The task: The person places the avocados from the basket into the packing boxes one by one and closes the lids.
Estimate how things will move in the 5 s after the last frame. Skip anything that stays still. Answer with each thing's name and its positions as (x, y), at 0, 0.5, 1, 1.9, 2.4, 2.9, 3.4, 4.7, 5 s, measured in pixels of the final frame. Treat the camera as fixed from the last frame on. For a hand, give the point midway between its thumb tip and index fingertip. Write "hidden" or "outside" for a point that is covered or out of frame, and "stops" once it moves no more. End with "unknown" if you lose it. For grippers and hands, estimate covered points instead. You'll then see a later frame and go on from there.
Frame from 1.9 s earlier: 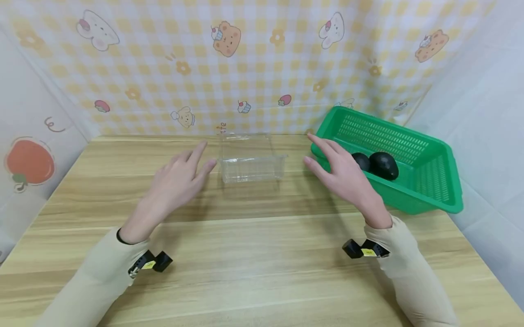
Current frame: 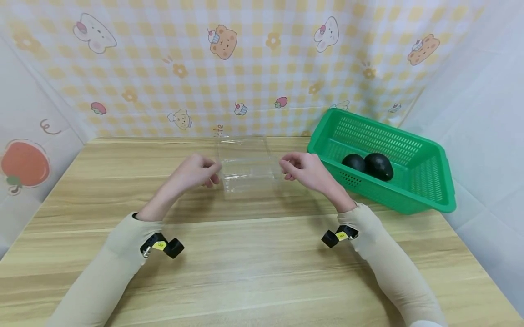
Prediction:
clear plastic clamshell box: (247, 169) (247, 171) (252, 177) stops
left hand: (216, 172) (217, 179) (220, 180) stops
right hand: (277, 163) (279, 168) (281, 171) (284, 176) (285, 177) (292, 166) (310, 152) (342, 134) (344, 132)

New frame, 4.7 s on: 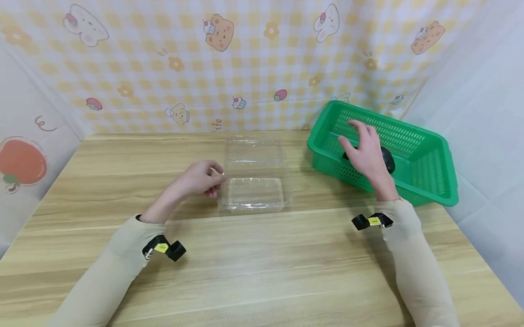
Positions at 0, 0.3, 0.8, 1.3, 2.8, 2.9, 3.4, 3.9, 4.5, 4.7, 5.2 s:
dark avocado: (349, 157) (349, 157) (349, 157) (349, 157) (353, 153) (353, 152) (354, 149) (348, 145) (347, 141) (346, 139) (344, 133)
right hand: (343, 128) (345, 126) (349, 128) (350, 135) (348, 151) (347, 151) (346, 146) (340, 141) (343, 133) (341, 130) (340, 126)

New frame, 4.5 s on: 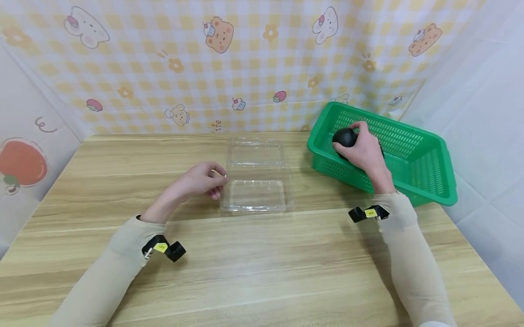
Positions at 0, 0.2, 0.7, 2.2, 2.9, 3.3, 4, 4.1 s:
dark avocado: (346, 142) (344, 139) (343, 134) (313, 139) (294, 152) (284, 160) (273, 173) (272, 175)
right hand: (342, 134) (340, 131) (339, 127) (307, 134) (286, 147) (275, 156) (264, 172) (263, 173)

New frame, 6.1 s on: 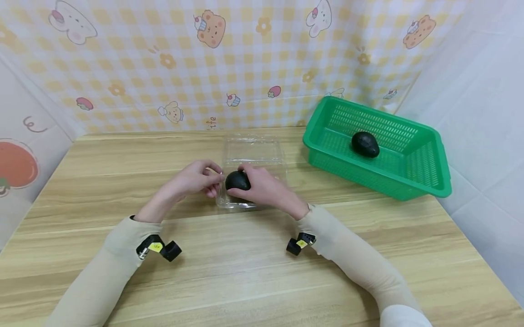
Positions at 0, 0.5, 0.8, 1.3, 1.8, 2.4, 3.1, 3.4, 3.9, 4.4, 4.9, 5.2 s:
dark avocado: (239, 183) (238, 185) (237, 187) (237, 190) (241, 191) (246, 192) stops
right hand: (229, 184) (228, 186) (228, 188) (226, 190) (226, 188) (231, 178) (249, 158) (258, 147) (267, 141) (287, 130) (302, 124) (308, 122)

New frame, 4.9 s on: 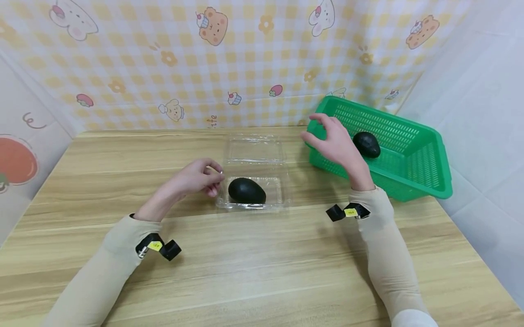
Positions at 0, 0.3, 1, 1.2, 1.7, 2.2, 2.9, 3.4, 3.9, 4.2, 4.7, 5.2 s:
dark avocado: (367, 144) (367, 144) (367, 144) (367, 144) (367, 144) (367, 144) (365, 145) (364, 146) (361, 149) (360, 150) stops
right hand: (304, 124) (310, 122) (331, 118) (336, 118) (345, 119) (350, 122) (354, 130) (358, 132) (355, 138) (355, 142) (356, 147) (356, 148)

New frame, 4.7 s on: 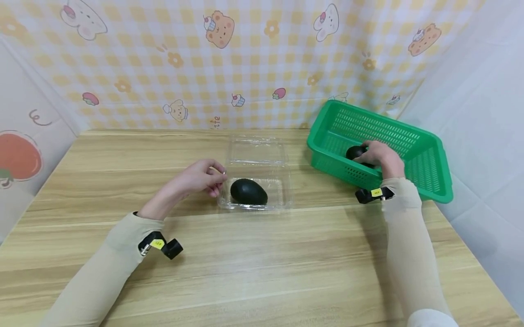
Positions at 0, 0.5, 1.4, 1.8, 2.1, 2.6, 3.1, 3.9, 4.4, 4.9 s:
dark avocado: (360, 155) (359, 156) (361, 143) (359, 135) (357, 133) (352, 129) (343, 127) (318, 134) (297, 146) (282, 158)
right hand: (358, 151) (357, 152) (359, 135) (356, 127) (354, 125) (349, 121) (338, 121) (313, 130) (291, 142) (275, 155)

